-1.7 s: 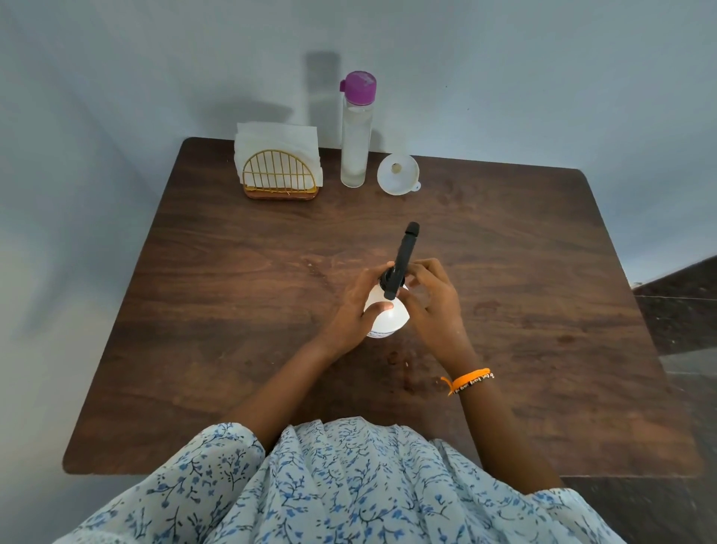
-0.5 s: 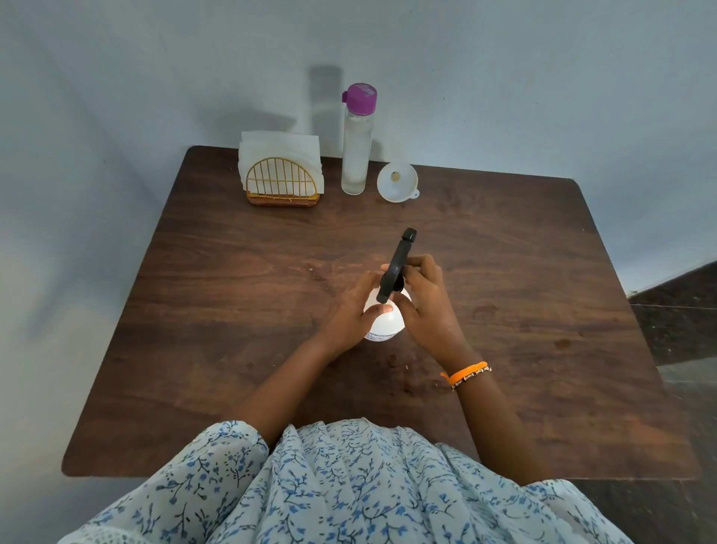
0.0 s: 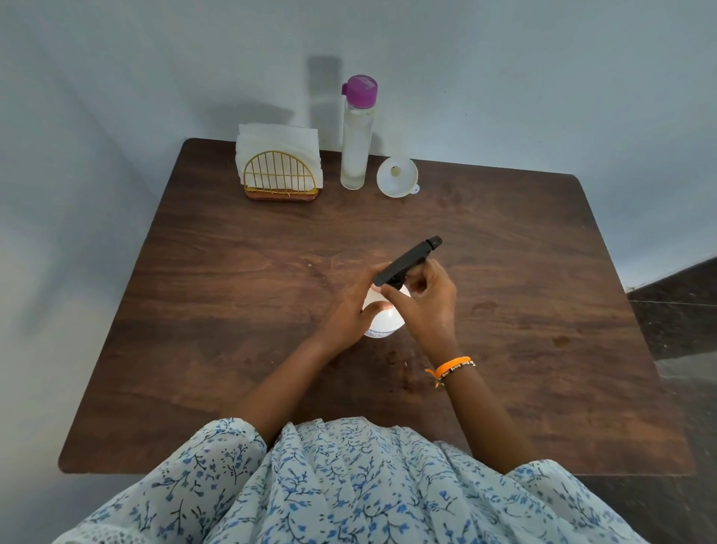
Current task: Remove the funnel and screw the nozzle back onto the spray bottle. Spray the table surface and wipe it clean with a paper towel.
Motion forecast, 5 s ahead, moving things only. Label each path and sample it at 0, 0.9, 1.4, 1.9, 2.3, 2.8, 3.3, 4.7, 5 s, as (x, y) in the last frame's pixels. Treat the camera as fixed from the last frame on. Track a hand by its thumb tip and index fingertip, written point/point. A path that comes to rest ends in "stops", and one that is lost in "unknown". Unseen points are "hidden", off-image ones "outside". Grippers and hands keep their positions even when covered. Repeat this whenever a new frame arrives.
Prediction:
white spray bottle with black nozzle: (388, 305) (387, 305) (387, 305) (385, 306) (382, 304) (382, 303) (386, 298) (422, 351) (439, 340)
left hand: (384, 301)/(392, 266) (385, 301)/(392, 263) (388, 300)/(390, 270) (383, 298)/(385, 272) (386, 296)/(385, 274) (395, 312)/(400, 277) (392, 300)/(390, 270) (365, 297)/(376, 299) (374, 294)/(384, 297)
right hand: (378, 286)/(399, 280) (378, 284)/(395, 281) (392, 289)/(395, 267) (390, 289)/(393, 266) (379, 282)/(388, 272) (385, 286)/(382, 277) (381, 283)/(386, 277) (415, 272)/(415, 287) (439, 258)/(435, 271)

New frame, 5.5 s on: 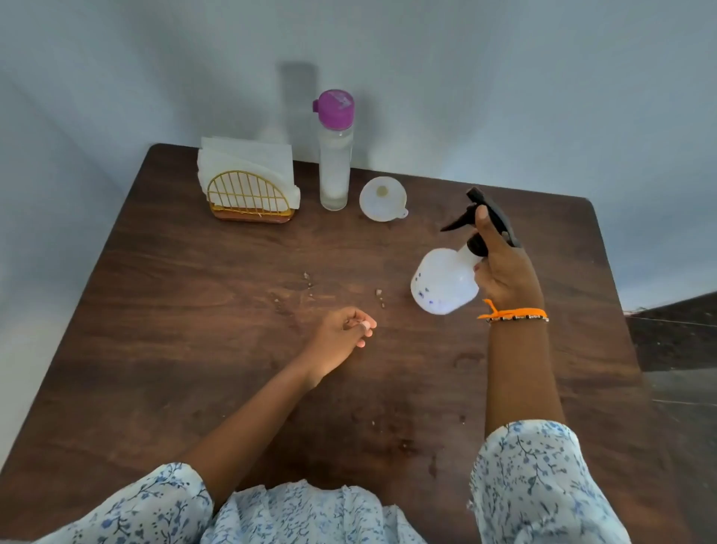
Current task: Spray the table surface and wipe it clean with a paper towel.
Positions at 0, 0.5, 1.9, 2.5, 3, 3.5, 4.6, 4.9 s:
white spray bottle with black nozzle: (454, 270) (452, 193) stops
white paper towel: hidden hidden hidden (235, 164) (237, 145) (265, 145) (292, 273) (299, 324)
left hand: (366, 321)/(376, 327) (377, 265)/(387, 267) (200, 171)/(182, 166) (215, 151)/(214, 154) (215, 151)/(217, 154) (211, 145)/(217, 151) (234, 271)/(234, 263) (247, 279)/(247, 269)
right hand: (480, 208)/(471, 210) (471, 137)/(470, 130) (264, 172)/(267, 163) (256, 161)/(254, 161) (264, 136)/(259, 138) (288, 104)/(283, 102) (261, 301)/(270, 265) (269, 367)/(270, 325)

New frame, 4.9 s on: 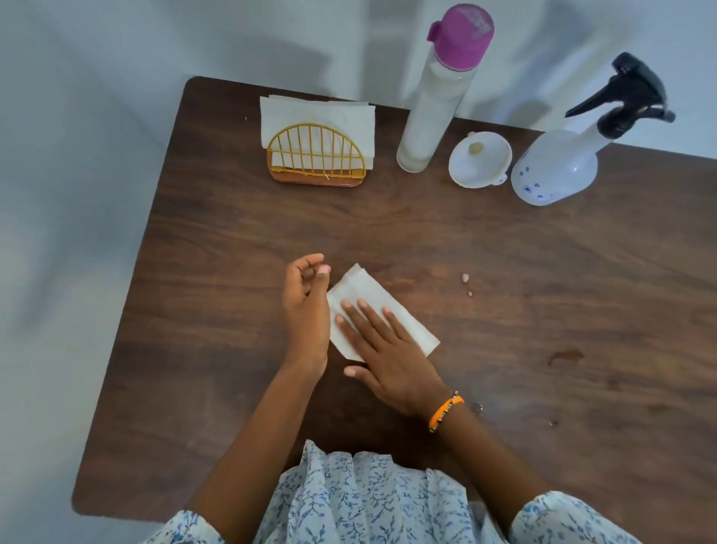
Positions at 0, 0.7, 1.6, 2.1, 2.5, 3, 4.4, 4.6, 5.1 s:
white paper towel: (375, 314) (520, 275) (503, 253) (485, 336) (436, 353) (575, 399) (426, 409) (483, 410) (541, 462)
left hand: (323, 266)/(323, 255) (370, 300)/(371, 287) (369, 299)/(375, 285) (397, 308)/(402, 293) (398, 313)/(405, 298) (427, 351)/(439, 352) (391, 410)/(402, 413) (413, 415)/(424, 422) (516, 483)/(518, 429)
right hand: (345, 362)/(342, 313) (482, 277)/(504, 245) (468, 256)/(482, 224) (442, 340)/(468, 304) (406, 389)/(402, 344) (536, 393)/(564, 360) (424, 441)/(398, 385) (486, 437)/(460, 387) (545, 454)/(540, 445)

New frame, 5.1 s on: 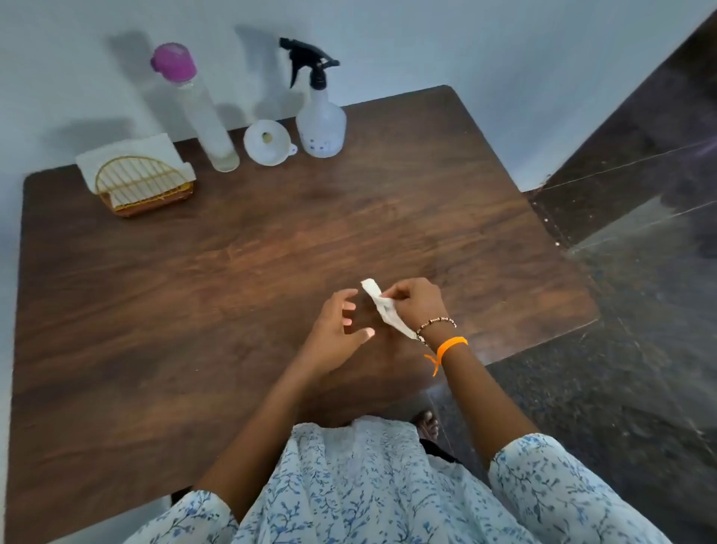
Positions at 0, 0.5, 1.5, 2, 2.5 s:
white paper towel: (388, 310) (545, 289) (566, 179) (524, 205) (491, 224)
left hand: (370, 329)/(359, 293) (579, 316)/(550, 297) (570, 184)/(564, 172) (521, 204)/(518, 204) (498, 220)/(497, 218)
right hand: (384, 301)/(382, 299) (539, 267)/(556, 265) (566, 190)/(565, 176) (528, 205)/(529, 200) (497, 226)/(495, 225)

